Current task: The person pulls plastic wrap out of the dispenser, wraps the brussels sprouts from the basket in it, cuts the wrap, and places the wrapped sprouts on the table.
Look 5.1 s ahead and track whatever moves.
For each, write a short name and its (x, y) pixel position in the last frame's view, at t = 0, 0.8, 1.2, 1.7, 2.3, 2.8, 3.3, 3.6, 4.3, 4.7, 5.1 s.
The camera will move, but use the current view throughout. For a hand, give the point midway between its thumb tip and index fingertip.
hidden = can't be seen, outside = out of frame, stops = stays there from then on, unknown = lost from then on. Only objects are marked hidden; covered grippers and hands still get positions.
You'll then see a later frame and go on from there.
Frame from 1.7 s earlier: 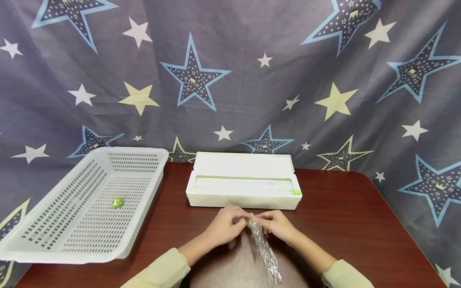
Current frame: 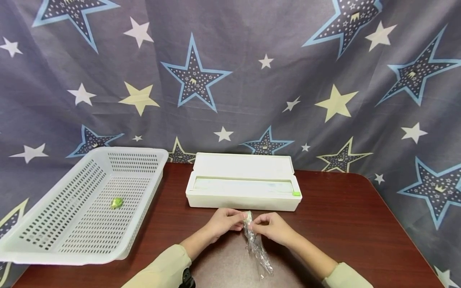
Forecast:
left hand: (243, 214) (242, 214) (245, 215) (241, 210) (246, 214) (251, 224) (250, 228) stops
right hand: (245, 227) (250, 232) (249, 228) (251, 222) (248, 216) (250, 215) (250, 217) (249, 216) (248, 219) (249, 218) (248, 223)

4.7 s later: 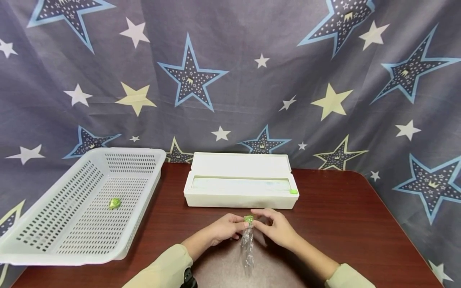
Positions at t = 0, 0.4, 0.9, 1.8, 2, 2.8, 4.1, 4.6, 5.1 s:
brussels sprout in plastic wrap: (249, 220) (249, 222) (250, 225) (249, 229) (250, 231) (254, 236) (254, 243) (257, 246) (258, 247)
left hand: (246, 223) (247, 226) (246, 226) (243, 231) (242, 233) (245, 235) (246, 241) (251, 247) (256, 249)
right hand: (247, 217) (246, 221) (246, 225) (245, 224) (245, 229) (250, 236) (249, 242) (252, 236) (254, 247)

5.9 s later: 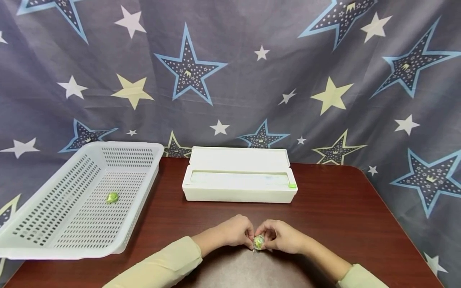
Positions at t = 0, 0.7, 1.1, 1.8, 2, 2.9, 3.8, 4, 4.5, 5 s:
brussels sprout in plastic wrap: (259, 242) (256, 237) (256, 231) (255, 230) (254, 230) (255, 229) (254, 230) (255, 230) (263, 224) (286, 218)
left hand: (247, 245) (248, 242) (248, 234) (245, 230) (245, 231) (246, 233) (242, 233) (244, 233) (251, 228) (241, 221)
right hand: (254, 242) (253, 235) (251, 228) (250, 230) (250, 229) (251, 231) (249, 229) (250, 230) (258, 225) (280, 218)

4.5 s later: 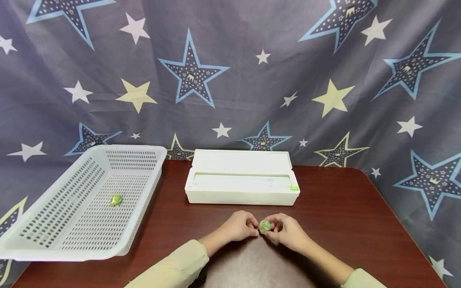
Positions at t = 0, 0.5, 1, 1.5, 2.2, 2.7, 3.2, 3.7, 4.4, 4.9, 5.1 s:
brussels sprout in plastic wrap: (265, 226) (288, 220) (307, 210) (306, 204) stops
left hand: (253, 230) (243, 223) (229, 212) (215, 205) (200, 196) (195, 190) (193, 187) (194, 187) (190, 184) (193, 184) (193, 181)
right hand: (260, 227) (282, 220) (302, 209) (301, 203) (300, 202) (307, 194) (300, 188) (286, 190) (281, 189) stops

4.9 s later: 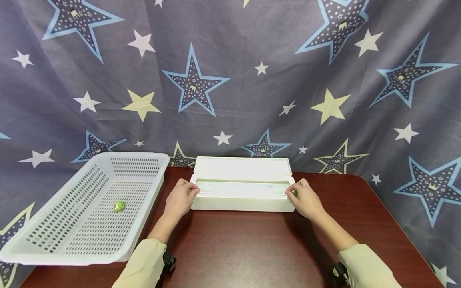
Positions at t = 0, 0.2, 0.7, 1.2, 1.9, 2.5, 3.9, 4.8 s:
clear plastic wrap sheet: (242, 191) (243, 189) (243, 186) (243, 185) (244, 182) (243, 179) (244, 179) (244, 184)
left hand: (195, 189) (194, 186) (194, 182) (196, 179) (196, 174) (195, 169) (191, 169) (187, 178)
right hand: (282, 192) (282, 191) (282, 185) (282, 181) (282, 179) (283, 176) (289, 175) (294, 187)

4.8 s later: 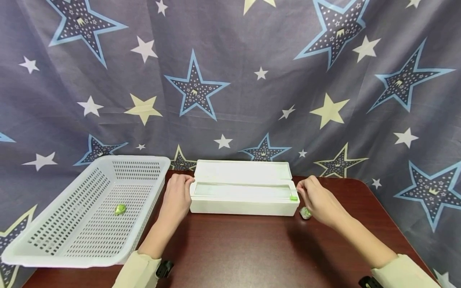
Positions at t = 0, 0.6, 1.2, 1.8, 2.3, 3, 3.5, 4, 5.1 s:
clear plastic wrap sheet: (244, 187) (244, 192) (244, 198) (245, 204) (244, 211) (244, 230) (243, 235) stops
left hand: (187, 180) (184, 186) (182, 196) (180, 206) (178, 219) (175, 252) (183, 267) (187, 261) (183, 264)
right hand: (294, 190) (297, 199) (298, 207) (303, 216) (308, 229) (300, 261) (292, 271) (286, 271) (287, 273)

